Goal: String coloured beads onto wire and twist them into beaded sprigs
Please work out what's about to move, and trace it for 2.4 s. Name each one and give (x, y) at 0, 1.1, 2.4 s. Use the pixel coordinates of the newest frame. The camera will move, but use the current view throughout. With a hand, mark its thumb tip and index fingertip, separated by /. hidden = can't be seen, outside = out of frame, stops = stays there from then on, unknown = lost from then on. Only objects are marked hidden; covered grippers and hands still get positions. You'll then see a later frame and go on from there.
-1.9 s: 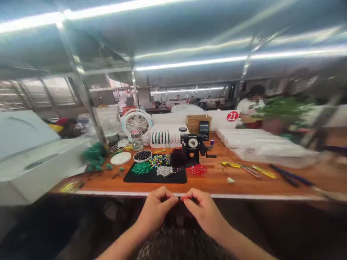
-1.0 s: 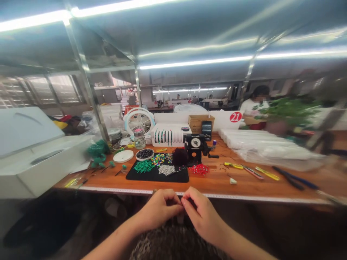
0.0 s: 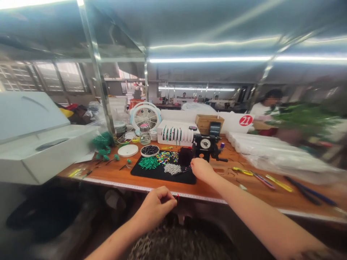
thin dark beaded wire: (178, 198) (179, 144) (184, 133)
left hand: (176, 200)/(173, 206) (179, 149)/(177, 153) (182, 132)/(180, 136)
right hand: (191, 165)/(193, 168) (191, 144)/(190, 147) (186, 126)/(183, 127)

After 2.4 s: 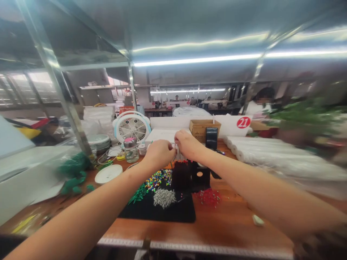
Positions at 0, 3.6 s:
left hand: (174, 150)/(172, 155) outside
right hand: (179, 141)/(175, 142) outside

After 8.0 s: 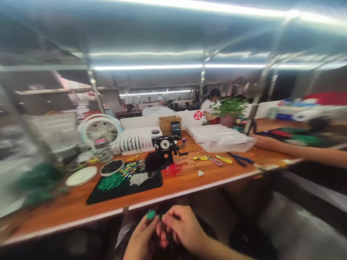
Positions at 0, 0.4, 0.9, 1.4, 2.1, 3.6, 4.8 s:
green beaded sprig bunch: (151, 215) (146, 221) (149, 223) (155, 228) (148, 222) (144, 221) (148, 232)
left hand: (159, 219)/(158, 233) (153, 223)/(147, 245) (156, 225)/(150, 246) (164, 230)/(161, 236) (156, 221)/(157, 229) (152, 223)/(149, 245) (154, 232)/(149, 243)
right hand: (160, 216)/(164, 228) (158, 234)/(165, 245) (160, 228)/(167, 241) (160, 235)/(162, 242) (165, 227)/(168, 238) (162, 239)/(164, 249) (162, 250)/outside

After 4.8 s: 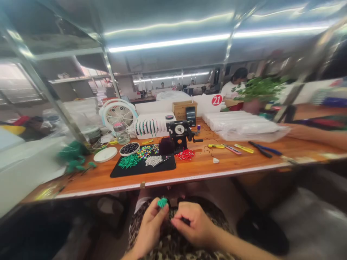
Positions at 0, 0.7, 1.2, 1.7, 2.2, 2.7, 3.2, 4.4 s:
green beaded sprig bunch: (163, 203) (153, 199) (137, 196) (158, 202) (118, 194) (156, 219) (124, 171) (159, 204)
left hand: (168, 204)/(163, 212) (154, 197)/(152, 208) (149, 187)/(151, 192) (171, 198)/(171, 205) (134, 186)/(132, 196) (168, 217)/(170, 224) (125, 172)/(125, 173) (169, 195)/(169, 202)
right hand: (175, 219)/(176, 227) (187, 219)/(181, 209) (175, 217)/(182, 227) (171, 214)/(176, 226) (193, 222)/(198, 233) (171, 224)/(170, 218) (170, 218)/(176, 223) (172, 199)/(177, 209)

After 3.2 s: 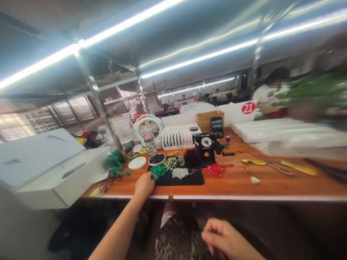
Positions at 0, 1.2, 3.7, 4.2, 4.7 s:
green beaded sprig bunch: (154, 176) (190, 216) hidden hidden (192, 214)
left hand: (155, 178)/(155, 179) (200, 208)/(201, 216) unknown
right hand: (203, 235)/(209, 243) (205, 213)/(210, 226) unknown

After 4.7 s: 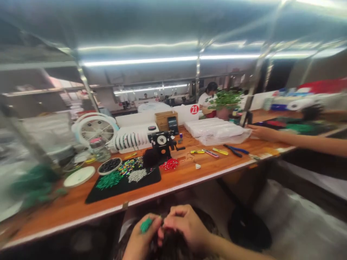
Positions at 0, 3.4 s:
green beaded sprig bunch: (146, 225) (150, 213)
left hand: (161, 219)/(158, 240) (159, 216)/(159, 229)

